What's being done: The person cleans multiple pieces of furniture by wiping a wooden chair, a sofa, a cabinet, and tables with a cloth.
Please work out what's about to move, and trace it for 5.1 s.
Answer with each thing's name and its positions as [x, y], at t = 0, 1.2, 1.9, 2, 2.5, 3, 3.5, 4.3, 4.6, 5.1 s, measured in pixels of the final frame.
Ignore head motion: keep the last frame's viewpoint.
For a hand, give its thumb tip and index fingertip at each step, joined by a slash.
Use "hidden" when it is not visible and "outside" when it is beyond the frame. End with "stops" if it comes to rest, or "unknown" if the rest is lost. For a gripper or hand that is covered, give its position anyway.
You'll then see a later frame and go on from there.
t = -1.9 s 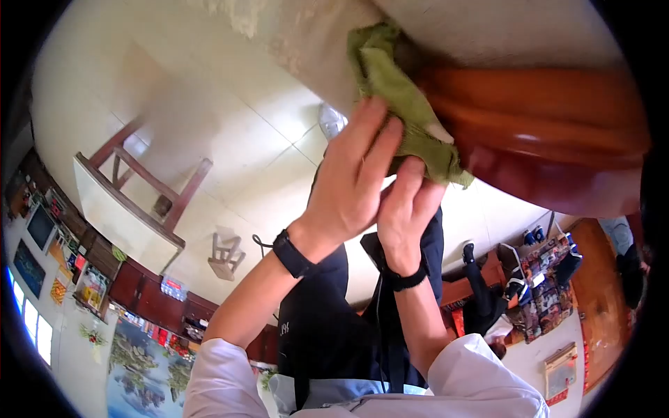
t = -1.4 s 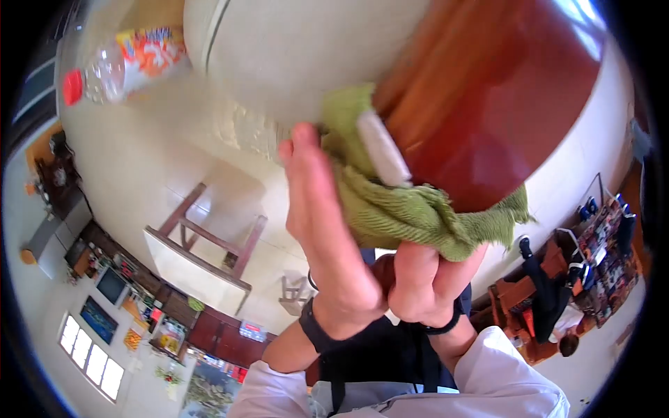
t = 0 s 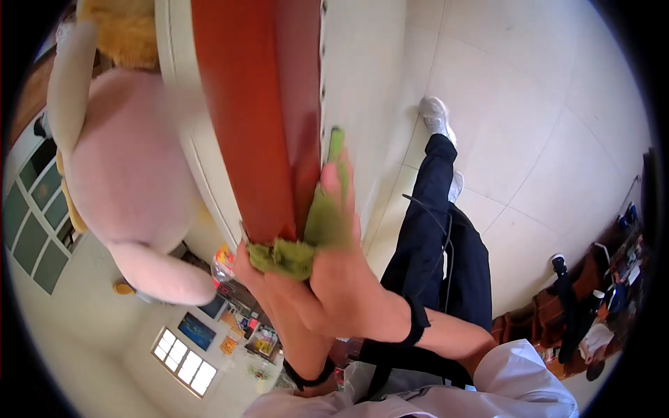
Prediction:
green cleaning cloth: [303, 242] hidden hidden hidden hidden [250, 125] outside hidden [234, 7] [308, 257]

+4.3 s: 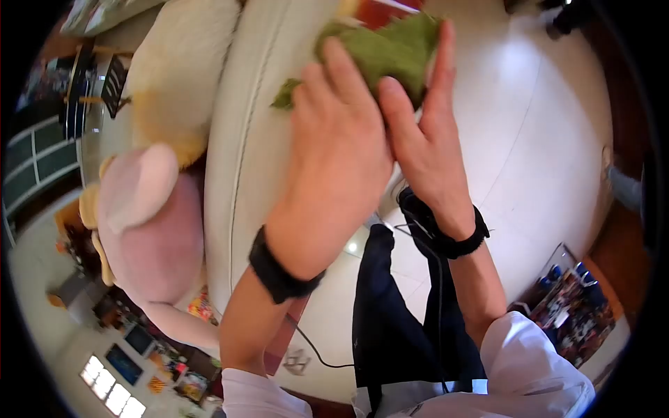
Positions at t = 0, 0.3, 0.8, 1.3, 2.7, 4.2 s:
green cleaning cloth: [382, 57] [308, 218] [292, 320] [278, 353] [346, 103] hidden
left hand: [373, 113]/[330, 49] [318, 253]/[288, 217] [296, 338]/[273, 323] [292, 359]/[269, 353] [385, 94]/[329, 80] unknown
right hand: [382, 89]/[442, 31] [331, 253]/[334, 199] [306, 349]/[316, 309] [299, 374]/[279, 350] [415, 141]/[370, 122] unknown

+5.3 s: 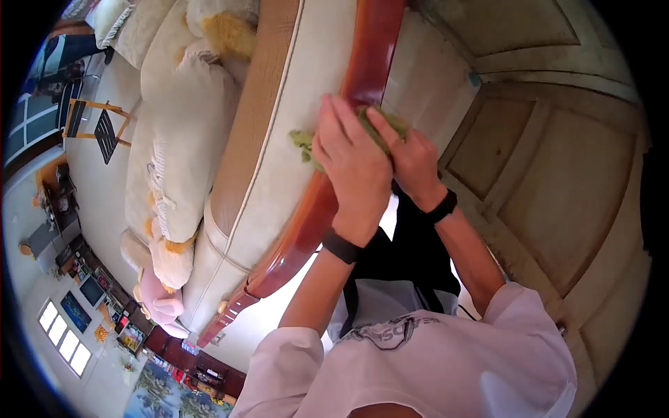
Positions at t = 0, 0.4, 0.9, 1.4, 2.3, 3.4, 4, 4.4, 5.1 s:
green cleaning cloth: [350, 136] [355, 65] outside outside outside outside hidden hidden outside
left hand: [363, 123]/[335, 93] [383, 32]/outside outside outside outside outside unknown
right hand: [379, 136]/[363, 110] [397, 53]/[391, 47] outside outside unknown

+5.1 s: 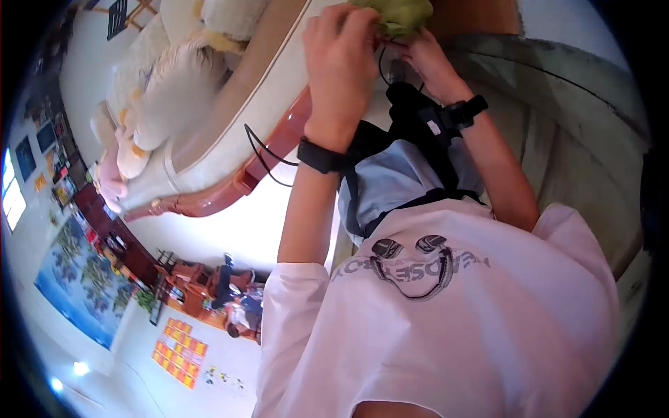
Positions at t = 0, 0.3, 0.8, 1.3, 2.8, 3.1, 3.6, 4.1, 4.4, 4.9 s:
green cleaning cloth: [397, 15] [384, 28] [306, 134] [291, 156] [310, 153] [262, 182] [218, 208] [197, 207] [183, 201] [173, 193]
left hand: [369, 27]/[375, 14] [366, 76]/[377, 55] [295, 174]/[297, 156] [292, 172]/[289, 167] [314, 156]/[313, 144] [264, 189]/[262, 181] [215, 211]/[220, 205] [204, 205]/[200, 203] [188, 204]/[186, 200] [173, 201]/[174, 195]
right hand: [400, 20]/[389, 14] [385, 21]/[385, 11] [313, 125]/[312, 125] [286, 167]/[283, 155] [306, 143]/[299, 135] [267, 179]/[267, 178] [220, 206]/[223, 209] [197, 210]/[200, 210] [185, 203]/[190, 203] [175, 190]/[181, 191]

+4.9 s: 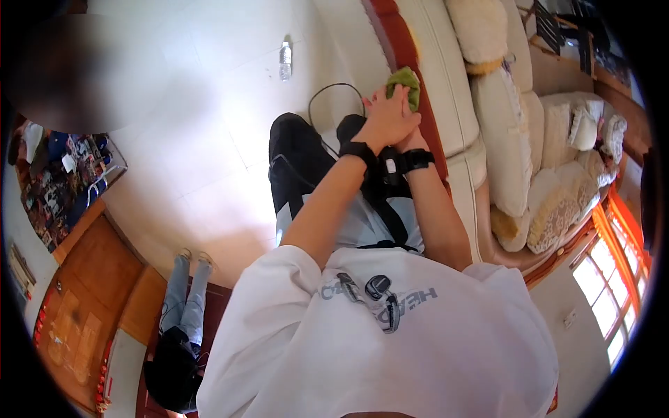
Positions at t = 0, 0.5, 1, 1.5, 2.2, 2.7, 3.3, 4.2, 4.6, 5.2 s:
green cleaning cloth: [405, 86] [420, 86] outside outside outside outside hidden outside hidden hidden
left hand: [419, 117]/[400, 87] [226, 46]/[226, 46] [211, 8]/[213, 9] unknown
right hand: [406, 92]/[388, 88] [436, 81]/[410, 77] outside outside outside outside unknown

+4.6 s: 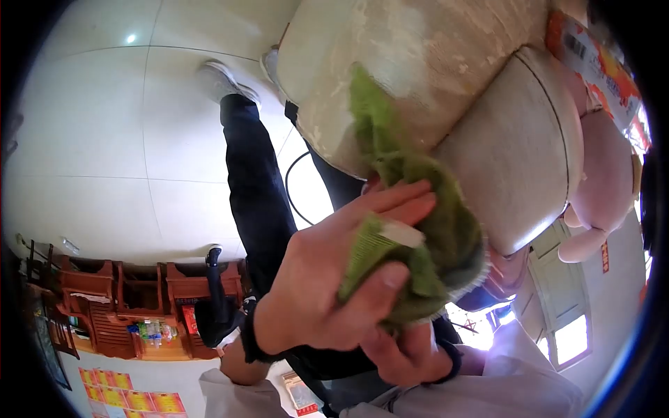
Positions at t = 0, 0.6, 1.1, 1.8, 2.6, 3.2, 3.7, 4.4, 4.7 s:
green cleaning cloth: [418, 230] [532, 249] [523, 113] [505, 84] [457, 119] [550, 213] [454, 219] [85, 317] hidden
left hand: [393, 258]/[415, 202] [499, 284]/[522, 235] [490, 152]/[501, 108] [495, 108]/[482, 67] [438, 162]/[439, 157] [539, 268]/[540, 248] [432, 270]/[433, 253] [116, 364]/[68, 245] unknown
right hand: [364, 330]/[370, 257] [515, 326]/[535, 284] [517, 178]/[524, 129] [516, 151]/[514, 85] [481, 193]/[474, 163] [535, 280]/[553, 238] [446, 275]/[447, 251] [164, 390]/[46, 327] unknown

